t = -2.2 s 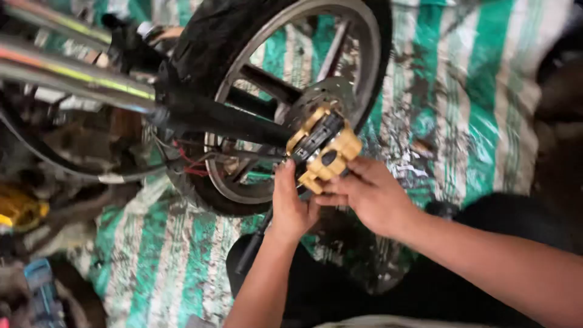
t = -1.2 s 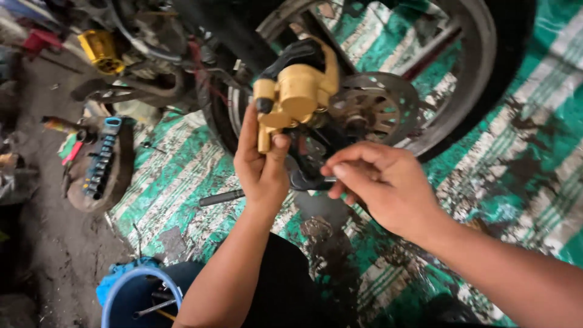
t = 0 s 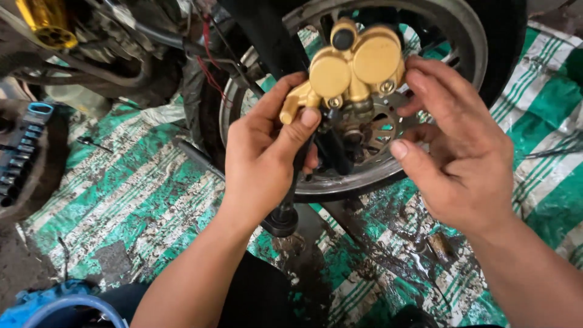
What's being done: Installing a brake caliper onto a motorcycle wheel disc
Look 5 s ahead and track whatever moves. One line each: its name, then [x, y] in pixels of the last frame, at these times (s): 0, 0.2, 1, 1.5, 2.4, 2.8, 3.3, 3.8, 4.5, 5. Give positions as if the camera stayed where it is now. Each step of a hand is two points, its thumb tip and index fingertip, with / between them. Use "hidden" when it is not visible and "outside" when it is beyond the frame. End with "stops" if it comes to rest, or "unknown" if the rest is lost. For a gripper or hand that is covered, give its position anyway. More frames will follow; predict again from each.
gold brake caliper: [353, 66] [352, 64] [349, 50] [350, 48] [347, 46] [350, 48] [348, 64] [319, 98] [325, 93] [335, 82]
left hand: [315, 113]/[308, 78] [314, 109]/[309, 76] [306, 85]/[322, 77] [308, 82]/[324, 80] [308, 88]/[320, 76] [310, 91]/[320, 76] [312, 100]/[318, 84] [285, 128]/[290, 93] [282, 123]/[288, 93] [289, 113]/[299, 90]
right hand: [397, 141]/[417, 80] [395, 140]/[416, 77] [388, 134]/[410, 61] [387, 133]/[409, 60] [386, 133]/[406, 66] [388, 130]/[407, 67] [436, 114]/[443, 66] [419, 117]/[418, 80] [402, 134]/[397, 94] [406, 135]/[407, 88]

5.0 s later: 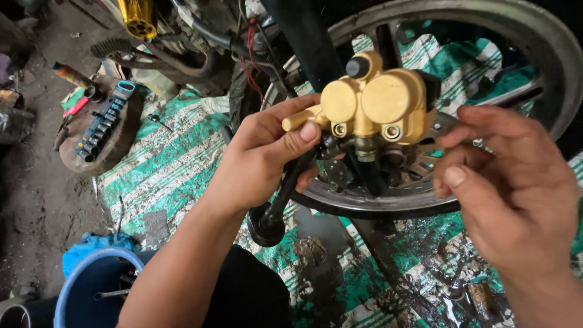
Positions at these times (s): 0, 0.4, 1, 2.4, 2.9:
gold brake caliper: [375, 102] [375, 88] [375, 69] [339, 93] [323, 87]
left hand: [318, 128]/[338, 105] [319, 119]/[341, 100] [318, 106]/[341, 93] [298, 146]/[292, 97] [290, 156]/[285, 108]
right hand: [451, 172]/[462, 119] [461, 167]/[484, 111] [456, 160]/[469, 109] [308, 124]/[319, 113] [298, 128]/[303, 142]

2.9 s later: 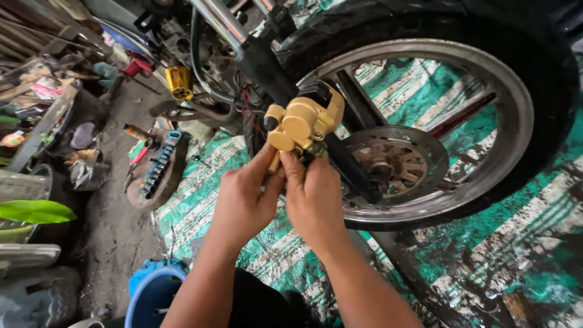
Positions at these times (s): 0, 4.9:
gold brake caliper: [303, 120] [319, 126]

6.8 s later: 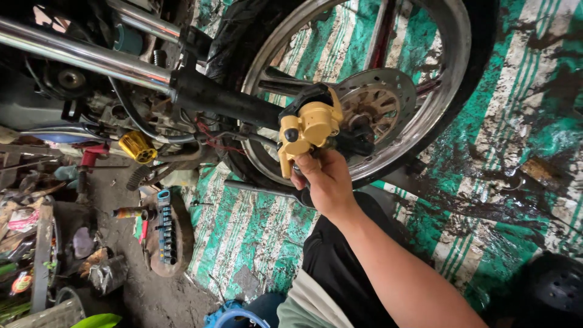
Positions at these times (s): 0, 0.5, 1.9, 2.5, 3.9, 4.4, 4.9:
gold brake caliper: [309, 123] [318, 102] [314, 98] [317, 108] [330, 129] [348, 149] [352, 156]
right hand: [296, 151]/[288, 166] [311, 127]/[305, 135] [311, 141]/[316, 134] [316, 153]/[314, 140] [343, 169]/[344, 144] [353, 174]/[352, 149] [356, 181]/[358, 163]

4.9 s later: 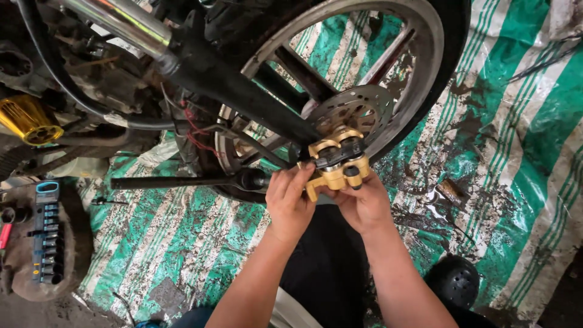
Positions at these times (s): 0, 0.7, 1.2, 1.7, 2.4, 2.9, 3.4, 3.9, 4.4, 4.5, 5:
gold brake caliper: [338, 162] [341, 160] [342, 155] [347, 153] [345, 148] [347, 142] [351, 146] [348, 154] [351, 154] [354, 155] [315, 146]
left hand: [323, 181]/[312, 166] [314, 174]/[315, 164] [327, 174]/[315, 165] [319, 167]/[323, 164] [320, 165]/[325, 163] [325, 163]/[328, 163] [331, 170]/[333, 166] [331, 177]/[334, 173] [328, 177]/[332, 173] [332, 176]/[333, 170] [310, 157]/[295, 151]
right hand: [337, 187]/[342, 170] [343, 179]/[344, 163] [343, 174]/[344, 160] [347, 172]/[348, 160] [345, 171]/[348, 160] [356, 175]/[358, 163] [350, 191]/[345, 173] [358, 191]/[355, 171] [365, 191]/[361, 172] [361, 187]/[359, 174] [428, 317]/[419, 274]

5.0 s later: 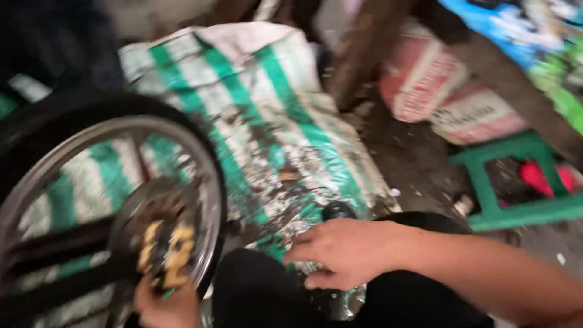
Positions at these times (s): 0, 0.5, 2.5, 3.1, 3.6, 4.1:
gold brake caliper: [167, 254] [165, 258] [193, 217] hidden hidden [189, 229]
left hand: [172, 265]/[154, 275] [176, 263]/[142, 265] [195, 236]/[163, 222] unknown
right hand: [306, 278]/[285, 259] [306, 259]/[303, 236] [225, 257]/[223, 257] unknown

